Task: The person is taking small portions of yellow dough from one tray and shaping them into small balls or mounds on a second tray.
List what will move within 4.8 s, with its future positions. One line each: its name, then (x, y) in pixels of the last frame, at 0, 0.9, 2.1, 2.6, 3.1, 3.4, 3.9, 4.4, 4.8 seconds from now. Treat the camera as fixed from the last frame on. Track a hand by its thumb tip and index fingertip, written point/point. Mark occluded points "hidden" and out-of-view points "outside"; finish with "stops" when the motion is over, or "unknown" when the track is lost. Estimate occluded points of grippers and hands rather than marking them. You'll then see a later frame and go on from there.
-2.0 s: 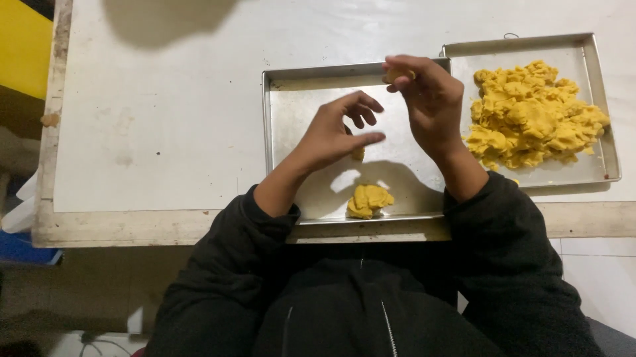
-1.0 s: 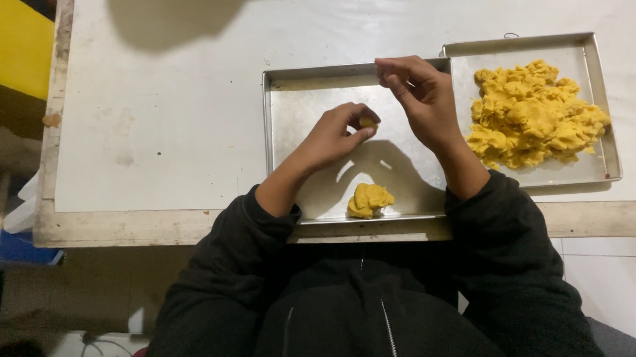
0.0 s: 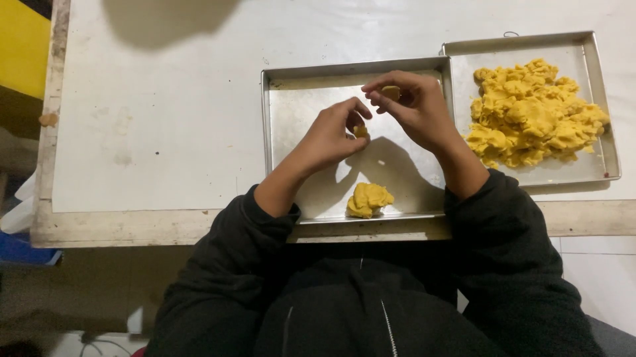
small yellow dough ball: (392, 93) (393, 83) (365, 96) (363, 100) (349, 83) (351, 82) (366, 91) (370, 94) (373, 96)
small yellow dough scrap: (361, 132) (362, 158) stops
left hand: (365, 142)/(368, 119) (359, 107)/(366, 100) (365, 94)/(368, 75) (364, 94)/(369, 85) (346, 85)/(347, 67) (339, 78)/(349, 66) (370, 99)/(368, 80) (367, 106)/(359, 77) (364, 94)/(361, 76)
right hand: (367, 96)/(364, 91) (384, 85)/(373, 78) (363, 101)/(362, 88) (376, 89)/(376, 88) (370, 153)/(366, 157) (364, 109)/(375, 111) (367, 95)/(365, 82) (356, 110)/(352, 89) (366, 100)/(366, 88)

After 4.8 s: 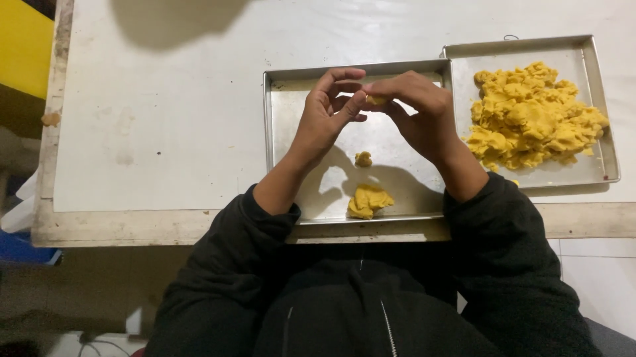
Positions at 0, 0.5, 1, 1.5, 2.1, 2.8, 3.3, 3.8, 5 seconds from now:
small yellow dough ball: (376, 98) (374, 99) (366, 94) (364, 96) (379, 95) (392, 87) hidden hidden (398, 80)
left hand: (366, 96)/(363, 78) (369, 100)/(365, 89) (360, 89)/(361, 80) (356, 88)/(362, 87) (344, 85)/(359, 71) (341, 87)/(357, 79) stops
right hand: (368, 102)/(368, 90) (369, 108)/(367, 84) (367, 105)/(367, 81) (364, 108)/(364, 86) (371, 97)/(369, 81) (387, 92)/(379, 81) (387, 87)/(384, 81) (381, 92)/(375, 83) (394, 82)/(385, 70)

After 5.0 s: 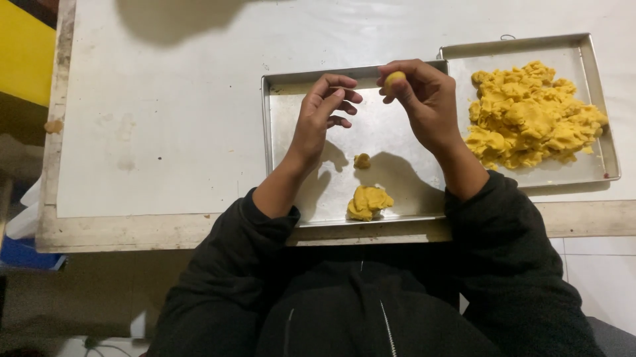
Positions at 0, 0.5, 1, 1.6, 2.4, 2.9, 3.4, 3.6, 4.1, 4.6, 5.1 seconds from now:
small yellow dough ball: (395, 81) (394, 78) (394, 75) (422, 65) hidden hidden hidden hidden hidden hidden hidden
small yellow dough scrap: (362, 161) (362, 161) (362, 161) (363, 160) (384, 167) hidden hidden hidden hidden hidden hidden
yellow dough lump: (369, 203) (369, 203) (369, 203) (369, 203) (369, 203) (369, 203) (373, 197) (373, 180) (364, 150) stops
left hand: (342, 93)/(354, 88) (346, 95)/(355, 89) (347, 97)/(356, 90) (367, 168)/(372, 156) (385, 175)/(390, 164) (380, 223)/(402, 205) (367, 220)/(388, 201) (377, 200)/(391, 181) (377, 148)/(379, 130) (369, 138)/(373, 138) (372, 140)/(372, 136)
right hand: (390, 84)/(381, 72) (384, 84)/(378, 80) (385, 82)/(378, 68) (408, 64)/(416, 58) (414, 100)/(412, 90) (400, 94)/(409, 81) (396, 79)/(400, 68) (393, 79)/(393, 67) (380, 86)/(381, 74) (379, 91)/(375, 78) (373, 92)/(372, 87)

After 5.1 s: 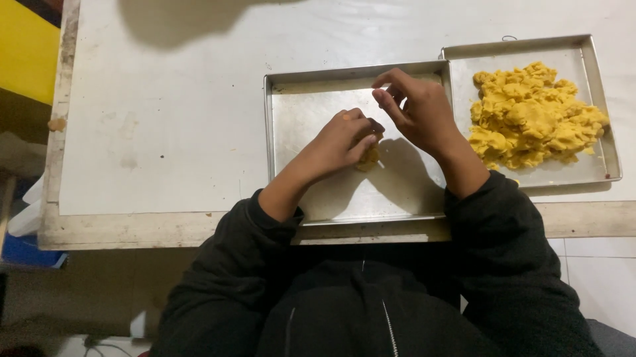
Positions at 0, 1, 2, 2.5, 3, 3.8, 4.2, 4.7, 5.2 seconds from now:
left hand: (375, 139)/(375, 136) (373, 133)/(374, 126) (373, 113)/(363, 94) (368, 104)/(366, 88) (369, 103)/(363, 92) (375, 107)/(365, 96) (381, 108)/(368, 93) (380, 105)/(365, 85) (383, 110)/(365, 80)
right hand: (377, 91)/(376, 86) (376, 89)/(377, 83) (362, 116)/(354, 99) (366, 107)/(361, 96) (362, 109)/(355, 98) (370, 102)/(364, 97) (370, 104)/(363, 92) (371, 99)/(362, 89) (373, 100)/(365, 87)

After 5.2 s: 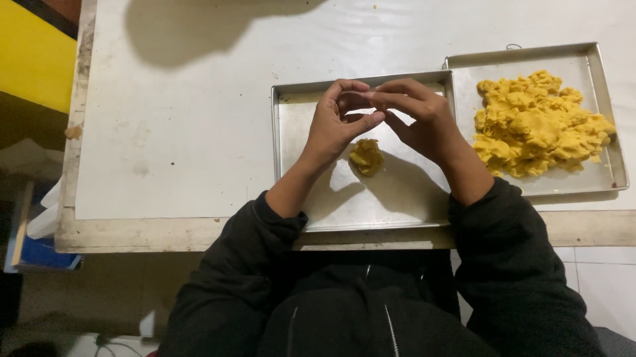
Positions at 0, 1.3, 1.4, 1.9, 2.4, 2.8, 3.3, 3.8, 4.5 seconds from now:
left hand: (387, 119)/(369, 90) (370, 114)/(368, 88) (370, 113)/(369, 88) (369, 111)/(367, 86) (358, 115)/(362, 90) (388, 146)/(391, 127) (385, 163)/(389, 141) (379, 159)/(381, 138) (374, 181)/(387, 146)
right hand: (378, 109)/(370, 97) (376, 104)/(367, 99) (376, 103)/(367, 99) (381, 105)/(368, 100) (387, 94)/(380, 94) (397, 88)/(390, 101) (420, 80)/(430, 125) (384, 102)/(378, 100) (384, 102)/(380, 98)

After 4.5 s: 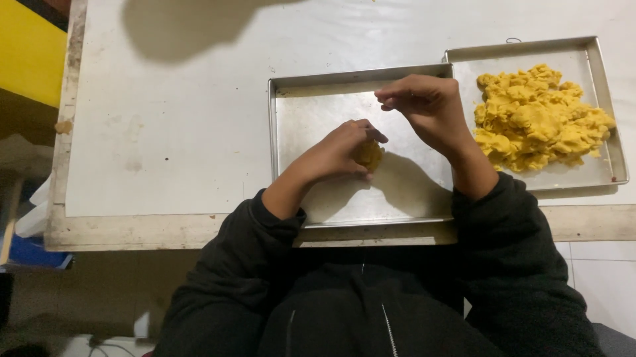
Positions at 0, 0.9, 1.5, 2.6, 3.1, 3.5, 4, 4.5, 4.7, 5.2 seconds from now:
yellow dough lump: (369, 156) (371, 178) stops
small yellow dough ball: hidden (393, 95) hidden (372, 100) (373, 105) (372, 99) (368, 98) (366, 102) (364, 99) (354, 93)
left hand: (370, 177)/(383, 142) (389, 173)/(389, 164) (383, 149)/(385, 144) (376, 106)/(370, 90) (378, 109)/(374, 96) (375, 103)/(369, 85) (364, 95)/(368, 84) (357, 88)/(367, 85) (376, 107)/(371, 83) (356, 92)/(359, 75)
right hand: (381, 98)/(377, 93) (376, 104)/(373, 86) (380, 103)/(376, 94) (375, 106)/(370, 90) (373, 105)/(371, 101) (375, 99)/(371, 89) (376, 101)/(372, 85) (372, 109)/(369, 89) (376, 102)/(374, 95) (386, 100)/(389, 87)

